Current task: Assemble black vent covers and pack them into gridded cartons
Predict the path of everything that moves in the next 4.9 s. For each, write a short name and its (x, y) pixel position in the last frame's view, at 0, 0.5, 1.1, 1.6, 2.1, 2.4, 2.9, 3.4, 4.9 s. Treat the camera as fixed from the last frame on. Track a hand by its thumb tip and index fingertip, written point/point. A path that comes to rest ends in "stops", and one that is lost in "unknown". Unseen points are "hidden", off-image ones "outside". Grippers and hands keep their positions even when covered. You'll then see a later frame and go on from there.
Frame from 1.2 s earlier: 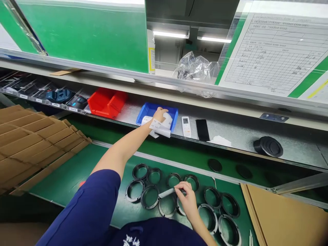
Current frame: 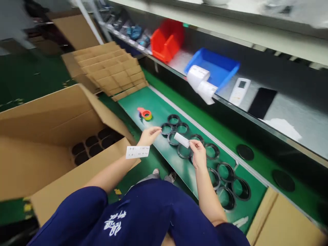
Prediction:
white printed QR label: (182, 140) (79, 208) outside outside outside outside outside outside outside
white weight label: (137, 152) outside outside outside outside outside outside outside outside
left hand: (162, 131)/(162, 130) (18, 245)/(30, 235) outside outside outside outside outside outside outside
right hand: (190, 143)/(190, 142) (84, 206)/(93, 199) outside outside outside outside outside outside outside

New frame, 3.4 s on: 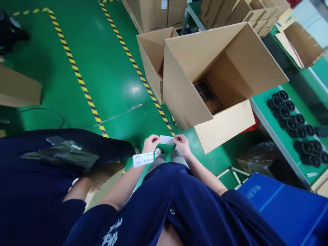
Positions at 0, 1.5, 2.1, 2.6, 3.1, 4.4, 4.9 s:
white printed QR label: (167, 140) (170, 104) (179, 121) (185, 121) stops
white weight label: (143, 159) (156, 77) (162, 107) (166, 114) (167, 115) (161, 109) (164, 113)
left hand: (162, 138)/(159, 141) (167, 98)/(167, 98) (178, 116)/(177, 114) (183, 117)/(181, 116) (184, 117)/(182, 116) (176, 115)/(174, 114) (180, 116)/(178, 114)
right hand: (173, 139)/(176, 138) (174, 107)/(174, 111) (184, 125)/(183, 128) (190, 125)/(189, 129) (190, 126)/(189, 129) (176, 119)/(175, 118) (167, 117)/(166, 119)

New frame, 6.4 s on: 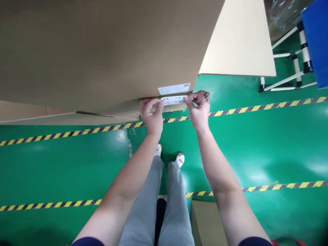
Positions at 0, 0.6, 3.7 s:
left hand: (162, 100)/(161, 102) (162, 97)/(160, 99) outside
right hand: (185, 97)/(187, 98) (185, 94)/(186, 91) outside

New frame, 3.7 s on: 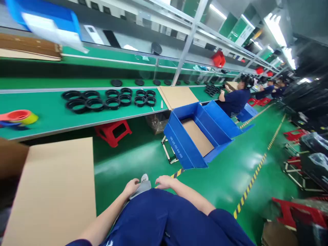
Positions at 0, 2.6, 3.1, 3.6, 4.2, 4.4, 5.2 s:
flat cardboard sheet: (197, 137) hidden (178, 96) stops
round black vent cover: (116, 83) (116, 83) (116, 83) (108, 83) (93, 85) (99, 83) (107, 86)

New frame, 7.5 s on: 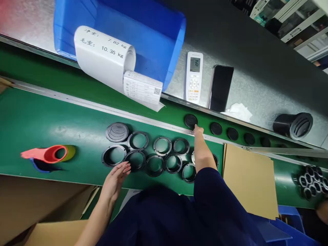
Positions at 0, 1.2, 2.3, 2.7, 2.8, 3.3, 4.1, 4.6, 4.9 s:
round black vent cover: (191, 121) (162, 188) (113, 179) (114, 175) (116, 173) (122, 180) (100, 163) (107, 158) (107, 158)
round black vent cover: (216, 128) (216, 128) (216, 128) (216, 128) (216, 128) (216, 128) (216, 128) (216, 128) (205, 124)
left hand: (128, 166)/(126, 163) (141, 208)/(162, 186) (82, 194)/(104, 178) (80, 188)/(101, 174) (81, 186)/(105, 172) (100, 185)/(116, 176) (81, 197)/(85, 195) (103, 172)/(103, 173) (128, 173)/(127, 174)
right hand: (194, 117)/(194, 117) (180, 203)/(164, 190) (107, 203)/(100, 182) (107, 185)/(106, 178) (111, 182)/(107, 176) (118, 214)/(107, 188) (77, 177)/(77, 157) (186, 122)/(188, 120) (212, 125)/(210, 127)

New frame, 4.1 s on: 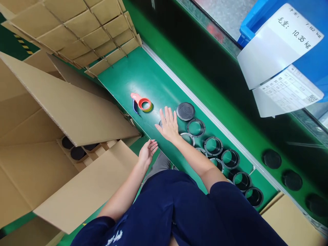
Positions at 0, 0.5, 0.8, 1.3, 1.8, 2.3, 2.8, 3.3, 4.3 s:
round black vent cover: (272, 159) (272, 159) (265, 150) (214, 163) (224, 192) (226, 195) (201, 177) (203, 127) (234, 135)
round black vent cover: (292, 180) (292, 180) (292, 180) (292, 180) (292, 180) (292, 180) (292, 180) (292, 180) (288, 164)
left hand: (151, 140)/(154, 140) (170, 132)/(169, 133) (188, 146)/(185, 146) (231, 171)/(239, 174) (228, 201)/(250, 206) (221, 192)/(241, 194) (197, 166)/(209, 167) (183, 155)/(182, 153) (230, 168)/(217, 159)
right hand: (157, 125)/(161, 112) (260, 136)/(262, 136) (287, 158)/(282, 158) (242, 197)/(229, 192) (260, 226)/(235, 198) (261, 217)/(231, 191) (195, 190)/(200, 163) (192, 130)/(202, 117) (298, 166)/(294, 169)

